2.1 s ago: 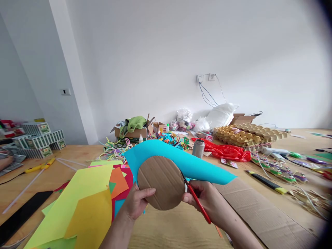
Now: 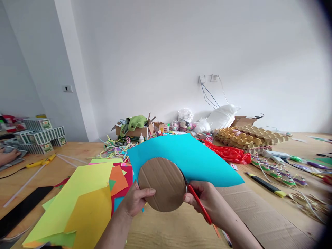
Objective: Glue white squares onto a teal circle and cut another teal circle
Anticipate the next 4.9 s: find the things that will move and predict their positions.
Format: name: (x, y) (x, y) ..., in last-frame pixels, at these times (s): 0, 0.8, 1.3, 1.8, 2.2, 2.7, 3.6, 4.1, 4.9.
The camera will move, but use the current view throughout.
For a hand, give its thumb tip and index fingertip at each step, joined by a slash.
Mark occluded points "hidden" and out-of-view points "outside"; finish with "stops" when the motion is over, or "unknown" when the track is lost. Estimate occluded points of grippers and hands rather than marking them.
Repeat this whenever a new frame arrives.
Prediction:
teal paper sheet: (186, 159) (180, 155) (176, 156) (171, 155) (166, 155) (166, 154) (164, 148) (167, 149) (163, 149)
left hand: (156, 190)/(157, 171) (155, 192)/(158, 170) (154, 192)/(158, 176) (154, 193)/(159, 177) (154, 194)/(159, 178) (154, 191)/(158, 173) (154, 183)/(155, 166) (155, 183)/(155, 167) (153, 184)/(155, 173)
right hand: (179, 197)/(194, 202) (181, 197)/(195, 202) (181, 198)/(196, 203) (180, 195)/(196, 201) (181, 197)/(196, 202) (180, 195)/(197, 200) (175, 189)/(190, 198) (176, 189)/(190, 198) (177, 193)/(189, 199)

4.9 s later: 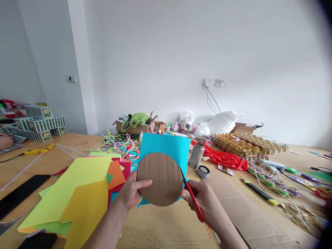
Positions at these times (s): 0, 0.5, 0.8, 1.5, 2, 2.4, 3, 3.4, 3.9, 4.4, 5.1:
teal paper sheet: (165, 148) (164, 147) (163, 147) (165, 148) (165, 149) (167, 151) (168, 151) (167, 152) (169, 153) (172, 155) (173, 154)
right hand: (176, 192)/(187, 199) (176, 193)/(187, 200) (176, 196)/(187, 201) (177, 195)/(187, 201) (179, 196)/(186, 202) (177, 196)/(190, 202) (178, 196)/(189, 201) (178, 197)/(189, 202) (180, 196)/(190, 203) (178, 199)/(192, 204) (184, 200)/(190, 205)

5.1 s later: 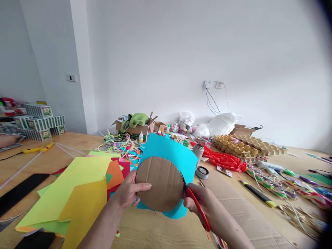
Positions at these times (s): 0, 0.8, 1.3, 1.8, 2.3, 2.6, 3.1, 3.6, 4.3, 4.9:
round brown cardboard disc: (160, 184) (161, 186) (162, 187) (161, 187) (161, 188) (160, 188) (160, 188) (161, 190) (161, 191) (162, 194)
teal paper sheet: (172, 155) (173, 155) (171, 156) (171, 156) (175, 158) (174, 158) (174, 158) (176, 159) (174, 159) (176, 162)
red-handled scissors: (195, 199) (196, 200) (197, 201) (196, 201) (197, 202) (197, 200) (200, 205) stops
left hand: (152, 186)/(156, 175) (154, 189)/(158, 175) (154, 189)/(158, 175) (152, 189)/(157, 175) (152, 189)/(157, 175) (151, 190)/(157, 174) (152, 189)/(157, 175) (153, 191)/(159, 176) (153, 193)/(159, 177) (152, 195)/(160, 179)
right hand: (183, 200)/(188, 205) (185, 199)/(192, 206) (183, 200)/(192, 207) (184, 201)/(193, 207) (182, 201)/(195, 207) (185, 201)/(193, 209) (185, 204)/(194, 215) (185, 204)/(195, 210) (184, 202)/(192, 209) (183, 204)/(196, 210)

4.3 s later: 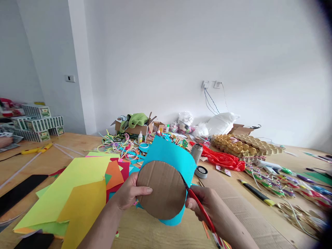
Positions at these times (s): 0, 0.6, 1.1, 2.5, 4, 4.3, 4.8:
round brown cardboard disc: (161, 190) (162, 193) (163, 193) (163, 198) (164, 201) stops
teal paper sheet: (174, 158) (176, 162) (177, 162) (178, 163) (180, 168) stops
red-handled scissors: (197, 200) (198, 201) (199, 203) (199, 204) stops
left hand: (153, 192)/(159, 176) (152, 194)/(160, 178) (153, 195)/(160, 179) (153, 198)/(160, 181) (153, 201)/(162, 183) stops
right hand: (184, 201)/(192, 208) (183, 203)/(196, 208) (185, 204)/(199, 209) (186, 204)/(198, 211) (185, 207)/(200, 213) (185, 208)/(199, 214) (188, 209)/(197, 216)

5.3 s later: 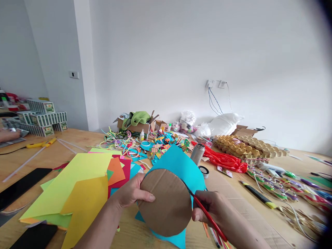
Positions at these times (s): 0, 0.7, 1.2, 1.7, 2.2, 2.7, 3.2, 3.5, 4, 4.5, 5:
round brown cardboard disc: (165, 203) (165, 204) (165, 206) (165, 208) (166, 209) (165, 213) (166, 205) (169, 186) (168, 187) stops
teal paper sheet: (183, 170) (183, 172) (182, 172) (182, 173) (182, 174) (182, 175) (185, 171) (197, 166) (198, 177) (192, 212) (183, 223)
red-handled scissors: (202, 208) (202, 210) (202, 210) (202, 211) (202, 212) (202, 216) (203, 209) (205, 196) (203, 198) stops
left hand: (154, 201)/(163, 183) (154, 204)/(163, 185) (153, 205)/(163, 187) (154, 207)/(164, 188) (154, 207)/(164, 189) (154, 212)/(161, 198) (153, 195)/(163, 177) (146, 179)/(159, 170) (157, 180)/(159, 168) stops
right hand: (185, 210)/(197, 217) (184, 211)/(198, 219) (189, 217)/(203, 217) (191, 218)/(200, 217) (191, 219)/(202, 218) (190, 223)/(201, 221) (192, 214)/(202, 213) (193, 199)/(201, 206) (191, 199)/(199, 206) (191, 200)/(202, 206) (191, 201)/(202, 209)

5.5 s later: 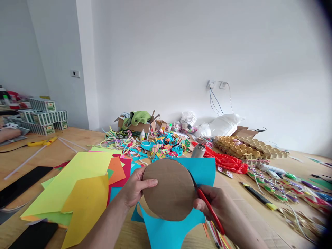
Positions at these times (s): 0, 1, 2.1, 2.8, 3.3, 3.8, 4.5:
round brown cardboard disc: (168, 190) (168, 194) (167, 197) (167, 199) (167, 202) (168, 204) (167, 207)
teal paper sheet: (182, 225) (171, 232) (167, 236) (165, 238) (163, 240) (160, 241) (157, 242)
red-handled scissors: (205, 199) (206, 202) (206, 205) (206, 207) (206, 208) (207, 210) (206, 211)
left hand: (158, 182)/(161, 169) (158, 185)/(162, 172) (157, 187)/(163, 173) (157, 190)/(163, 177) (157, 192)/(163, 178) (157, 193)/(165, 180) (158, 196)/(166, 183)
right hand: (192, 201)/(202, 209) (194, 205)/(200, 210) (189, 208)/(205, 212) (194, 213)/(205, 214) (194, 215)/(202, 215) (195, 218)/(206, 216) (196, 220)/(204, 217)

